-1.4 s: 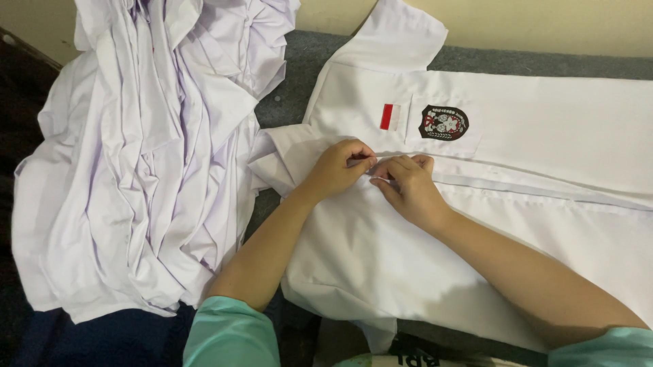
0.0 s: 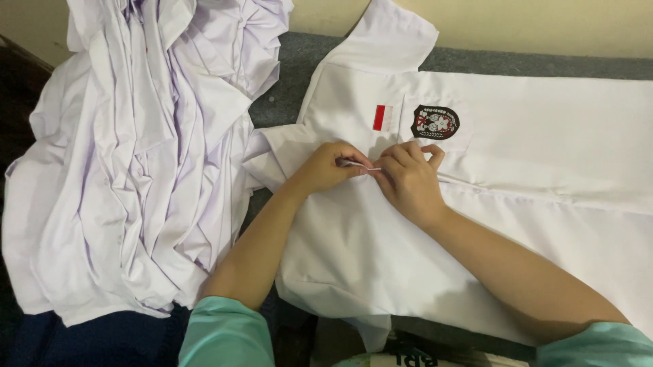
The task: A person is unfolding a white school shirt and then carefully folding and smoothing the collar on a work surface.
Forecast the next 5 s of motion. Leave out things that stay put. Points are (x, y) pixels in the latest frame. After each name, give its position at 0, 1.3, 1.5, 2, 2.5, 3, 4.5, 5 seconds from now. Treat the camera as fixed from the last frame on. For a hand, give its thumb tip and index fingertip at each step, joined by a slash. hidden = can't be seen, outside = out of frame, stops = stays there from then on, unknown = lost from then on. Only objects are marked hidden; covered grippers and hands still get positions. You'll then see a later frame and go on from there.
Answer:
white school shirt with badge and flag patch: (456, 192) (455, 193) (453, 194) (449, 185) (446, 187) stops
left hand: (368, 173)/(371, 165) (368, 175)/(368, 166) (358, 165)/(359, 156) (318, 151)/(282, 124) (285, 136)/(268, 151) (274, 137)/(267, 155) (415, 164)/(417, 163) (413, 163)/(415, 164)
right hand: (373, 170)/(380, 168) (374, 167)/(378, 169) (374, 172)/(377, 171) (615, 161)/outside outside outside (417, 192)/(414, 186) (416, 196)/(416, 190)

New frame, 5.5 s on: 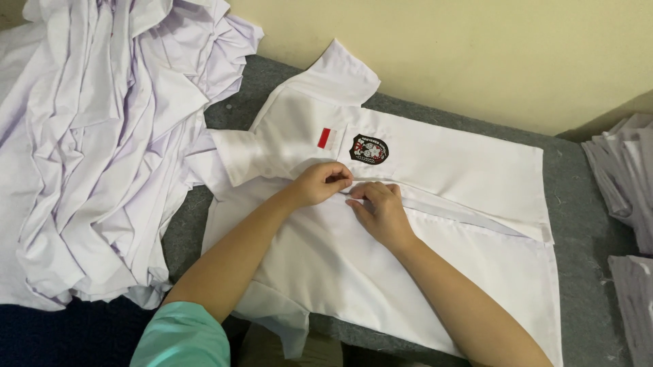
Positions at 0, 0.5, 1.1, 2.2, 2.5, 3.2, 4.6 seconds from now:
left hand: (351, 183)/(354, 182) (353, 187)/(355, 184) (350, 194)/(352, 186) (349, 200)/(346, 197) (350, 198)/(348, 195) (280, 138)/(260, 125) (244, 146)/(219, 132)
right hand: (351, 202)/(352, 200) (354, 199)/(356, 198) (355, 196)/(363, 191) (357, 197)/(359, 197) (357, 196)/(358, 195) (452, 162)/(469, 155) (542, 221)/(548, 243)

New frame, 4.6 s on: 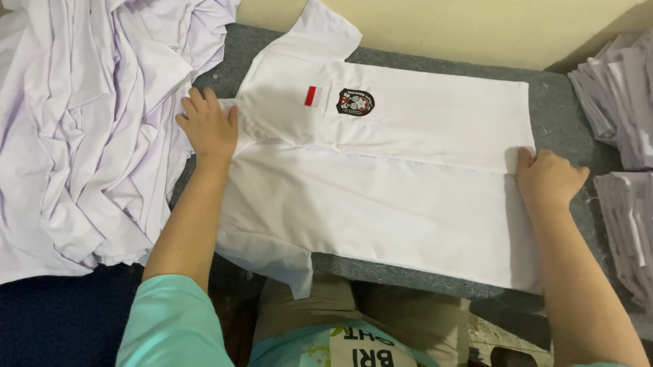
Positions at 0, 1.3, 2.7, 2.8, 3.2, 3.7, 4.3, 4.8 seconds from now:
left hand: (234, 110)/(208, 97) (221, 108)/(205, 102) (382, 140)/(382, 140) (381, 140)/(382, 139) (381, 140)/(384, 139) (381, 148)/(384, 140) stops
right hand: (528, 150)/(536, 171) (532, 145)/(542, 167) (388, 156)/(389, 152) (387, 157)/(388, 151) (386, 158)/(386, 155) (386, 157)/(386, 151) (388, 158)/(390, 153) (390, 152)/(393, 151)

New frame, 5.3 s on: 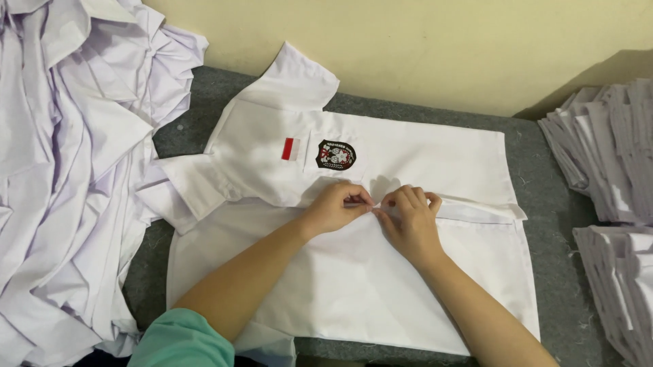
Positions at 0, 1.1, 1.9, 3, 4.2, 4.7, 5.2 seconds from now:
left hand: (370, 210)/(372, 205) (371, 213)/(369, 213) (369, 214)/(370, 208) (371, 217)/(377, 197) (373, 223)/(381, 195) (383, 240)/(381, 199) (387, 239)/(374, 195)
right hand: (379, 211)/(385, 208) (381, 210)/(385, 213) (385, 216)/(382, 216) (464, 191)/(466, 184) (509, 183)/(520, 199) (510, 205)/(519, 225) (514, 205)/(522, 225)

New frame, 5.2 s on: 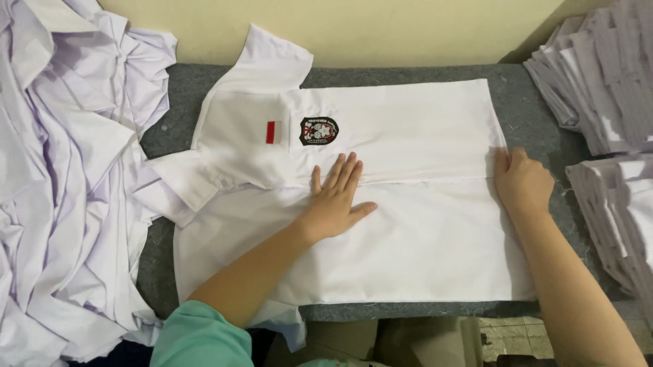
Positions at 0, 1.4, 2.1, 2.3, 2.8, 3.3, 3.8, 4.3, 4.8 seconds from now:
left hand: (375, 203)/(359, 163) (421, 169)/(420, 167) (415, 172)/(414, 169) stops
right hand: (502, 152)/(513, 171) (433, 176)/(445, 190) (422, 188)/(423, 180) (423, 190)/(426, 183) (426, 189)/(421, 178) (424, 191)/(418, 182) (425, 185)/(420, 179) stops

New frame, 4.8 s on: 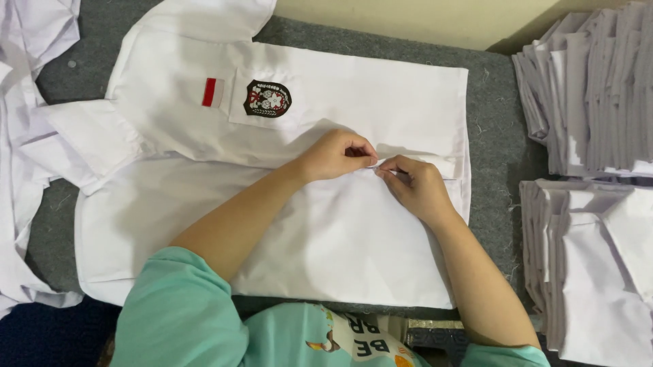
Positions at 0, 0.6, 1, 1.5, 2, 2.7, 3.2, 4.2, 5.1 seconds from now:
left hand: (374, 162)/(376, 161) (373, 163)/(375, 161) (373, 167)/(374, 164) (374, 168)/(375, 165) (371, 171)/(371, 161) (373, 172)/(371, 164) (377, 169)/(364, 165) (371, 174)/(367, 170) (367, 171)/(366, 170)
right hand: (382, 176)/(380, 174) (381, 175)/(380, 172) (384, 174)/(384, 174) (386, 169)/(385, 168) (385, 171)/(384, 173) (383, 166)/(383, 170) (382, 166)/(381, 169) (457, 159)/(460, 163) (453, 172)/(459, 165)

